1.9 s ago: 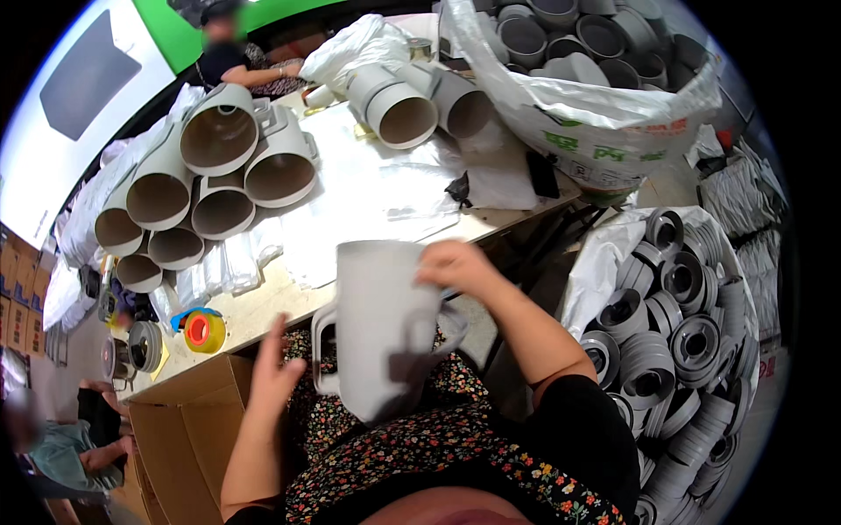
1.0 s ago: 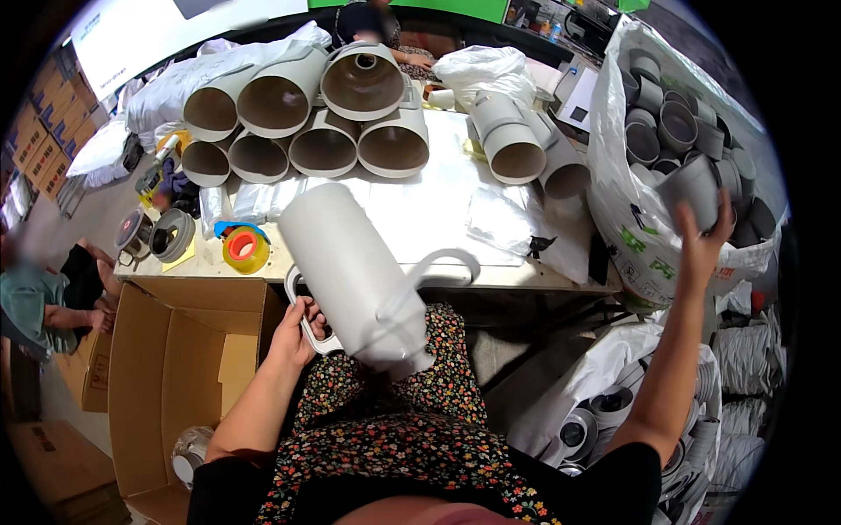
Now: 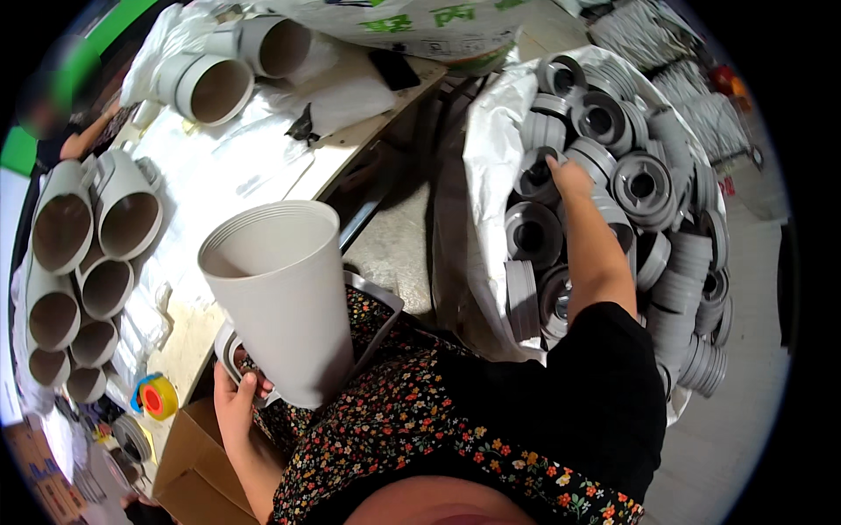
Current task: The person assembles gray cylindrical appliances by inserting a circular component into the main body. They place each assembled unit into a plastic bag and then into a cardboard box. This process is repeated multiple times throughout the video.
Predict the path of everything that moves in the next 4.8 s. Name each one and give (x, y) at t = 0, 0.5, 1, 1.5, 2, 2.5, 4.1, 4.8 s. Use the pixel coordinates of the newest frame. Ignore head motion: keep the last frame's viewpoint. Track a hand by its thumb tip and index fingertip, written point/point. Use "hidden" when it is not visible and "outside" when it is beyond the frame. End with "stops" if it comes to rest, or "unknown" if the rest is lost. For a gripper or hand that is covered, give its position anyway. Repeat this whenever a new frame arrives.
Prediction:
gray thermos body with handles: (282, 302) (283, 309) (293, 295) (318, 322) (302, 304) (285, 322) (296, 308) (271, 310)
round gray threaded base: (540, 175) (555, 172) (488, 159) (333, 151) (284, 193) (276, 219) (292, 185) (251, 216)
left hand: (249, 370)/(240, 349) (254, 382)/(245, 362) (276, 382)/(258, 354) (295, 367)/(266, 328) (283, 359)/(261, 324) (264, 360)/(252, 333) (306, 374)/(297, 350) (278, 389)/(262, 370)
right hand: (550, 165)/(564, 162) (585, 161)/(586, 154) (583, 131)/(571, 136) (420, 166)/(392, 92) (343, 206)/(303, 165) (325, 250)/(285, 197) (321, 194)/(298, 170) (271, 84)/(237, 65)

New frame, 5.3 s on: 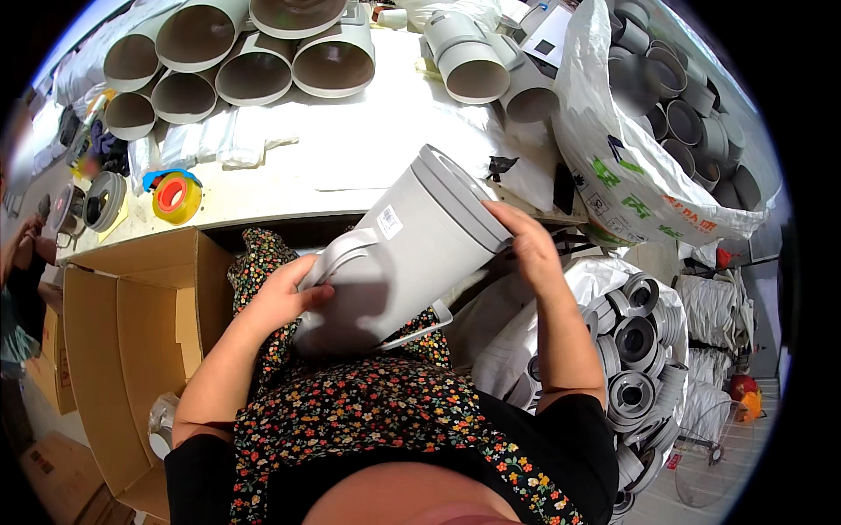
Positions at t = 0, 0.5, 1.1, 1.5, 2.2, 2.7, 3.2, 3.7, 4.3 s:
gray thermos body with handles: (392, 262) (422, 283) (428, 283) (396, 264) (368, 261) (407, 273) (416, 276) (424, 273) (426, 271)
round gray threaded base: (463, 197) (501, 238) (507, 231) (471, 203) (426, 177) (488, 215) (494, 228) stops
left hand: (336, 301)/(334, 274) (365, 328)/(362, 298) (370, 313)/(371, 282) (349, 296)/(351, 271) (369, 350)/(379, 323) (299, 235)/(302, 220) (340, 290)/(341, 264) (342, 289)/(345, 265) unknown
right hand: (523, 235)/(496, 199) (519, 164)/(495, 150) (493, 174)/(465, 178) (519, 236)/(504, 197) (454, 214)/(457, 176) (548, 238)/(519, 236) (546, 252)/(516, 239) (546, 250)/(521, 245) (546, 253)/(520, 248)

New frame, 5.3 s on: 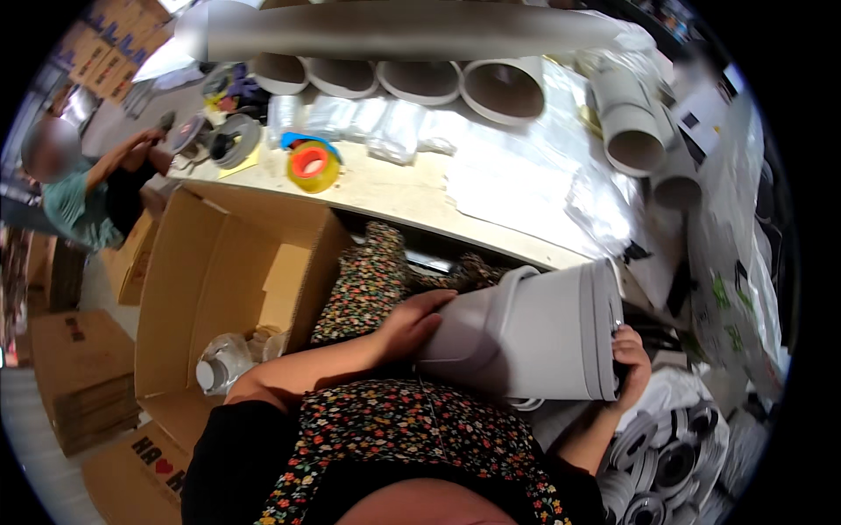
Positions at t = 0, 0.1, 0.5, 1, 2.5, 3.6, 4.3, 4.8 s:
gray thermos body with handles: (513, 336) (513, 337) (516, 335) (527, 337) (528, 342) (531, 339) (537, 337) (526, 353)
round gray threaded base: (606, 328) (604, 335) (600, 328) (607, 325) (607, 329) (612, 330) (616, 324) (602, 355)
left hand: (441, 317)/(451, 295) (442, 315)/(451, 295) (458, 316)/(469, 289) (460, 316)/(469, 291) (453, 321)/(466, 291) (455, 324)/(467, 295) (469, 293)/(481, 259) (478, 346)/(498, 287)
right hand: (636, 374)/(616, 357) (637, 380)/(615, 363) (639, 369)/(613, 355) (636, 367)/(615, 353) (638, 378)/(618, 361) (634, 379)/(618, 352) (633, 380)/(622, 355) (612, 241)/(604, 235)

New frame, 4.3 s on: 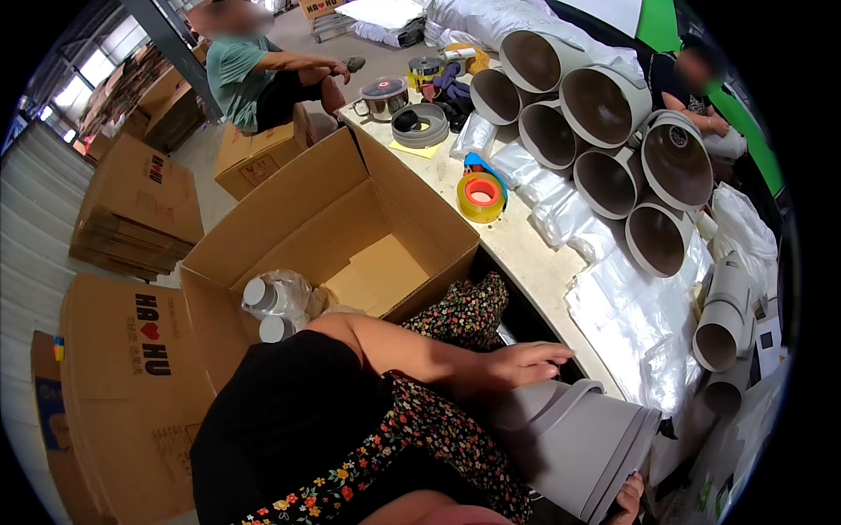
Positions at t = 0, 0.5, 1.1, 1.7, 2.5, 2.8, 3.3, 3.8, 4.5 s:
gray thermos body with handles: (574, 444) (565, 450) (563, 440) (559, 428) (557, 341) (485, 316) (371, 293) (364, 328) (384, 300)
gray thermos body with handles: (677, 160) (677, 160) (677, 160) (677, 160) (677, 160) (677, 160) (677, 160) (677, 160) (689, 211)
round gray threaded base: (629, 467) (617, 479) (618, 474) (619, 470) (623, 283) (580, 258) hidden hidden hidden
clear plastic bag: hidden hidden (625, 375) (642, 383) (569, 326) (490, 318) (376, 290) (365, 326) (382, 295)
left hand: (553, 380)/(571, 360) (543, 423)/(576, 389) unknown
right hand: (614, 517)/(619, 493) (662, 404)/(659, 396) (638, 341)/(637, 339) (658, 404)/(651, 392) (473, 416)/(470, 409) (492, 411)/(489, 389) (499, 395)/(498, 385) (625, 335)/(617, 333) (725, 327)/(717, 310)

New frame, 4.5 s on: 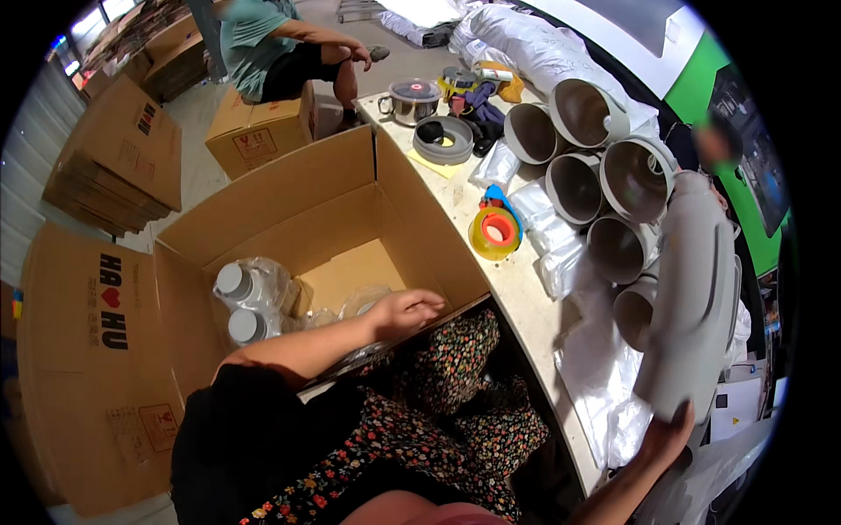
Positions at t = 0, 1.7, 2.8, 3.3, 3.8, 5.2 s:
gray thermos body with handles: (690, 299) (527, 388) (551, 442) (548, 461) (548, 456) (535, 465)
left hand: (432, 312)/(440, 304) (500, 370)/(500, 363) (513, 441)/(544, 410) (515, 448)/(540, 422) (514, 444)/(538, 419) (495, 440)/(537, 422)

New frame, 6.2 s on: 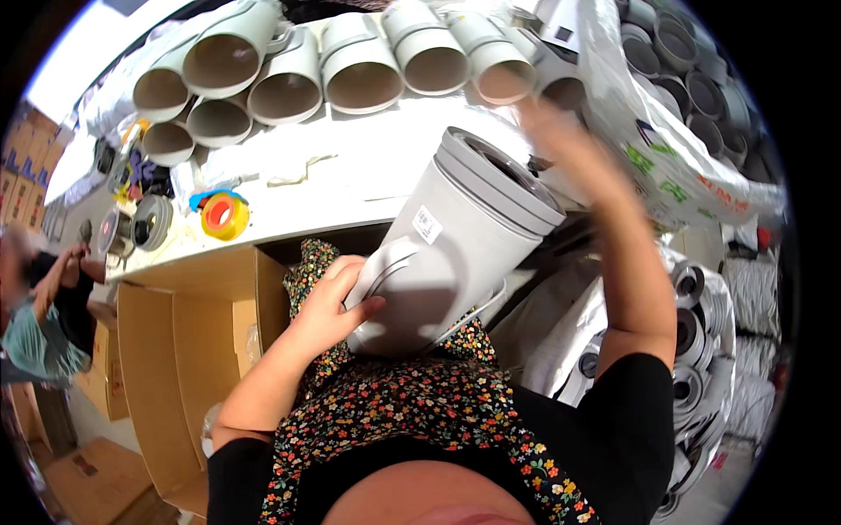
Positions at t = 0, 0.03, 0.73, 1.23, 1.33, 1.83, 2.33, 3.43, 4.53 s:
gray thermos body with handles: (436, 256) (438, 261) (399, 251) (443, 275) (437, 263) (444, 265) (433, 252) (413, 261) (269, 277)
round gray threaded base: (501, 179) (493, 190) (428, 158) (508, 212) (502, 211) (510, 224) (487, 209) (485, 211) (259, 166)
clear plastic bag: hidden hidden hidden hidden hidden hidden hidden (419, 147) (273, 286)
left hand: (379, 305)/(376, 271) (379, 303)/(377, 267) (421, 350)/(420, 300) (405, 274)/(384, 220) (396, 281)/(400, 234) (390, 293)/(396, 238) (396, 292)/(390, 240) (375, 148)/(378, 154) (232, 292)/(212, 276)
right hand: (535, 128)/(485, 112) (505, 154)/(461, 129) (454, 156)/(445, 144) (554, 186)/(541, 217) (556, 175)/(537, 196) (480, 144)/(459, 120) (449, 137)/(411, 158) (486, 145)/(480, 163) (375, 323)/(358, 316)

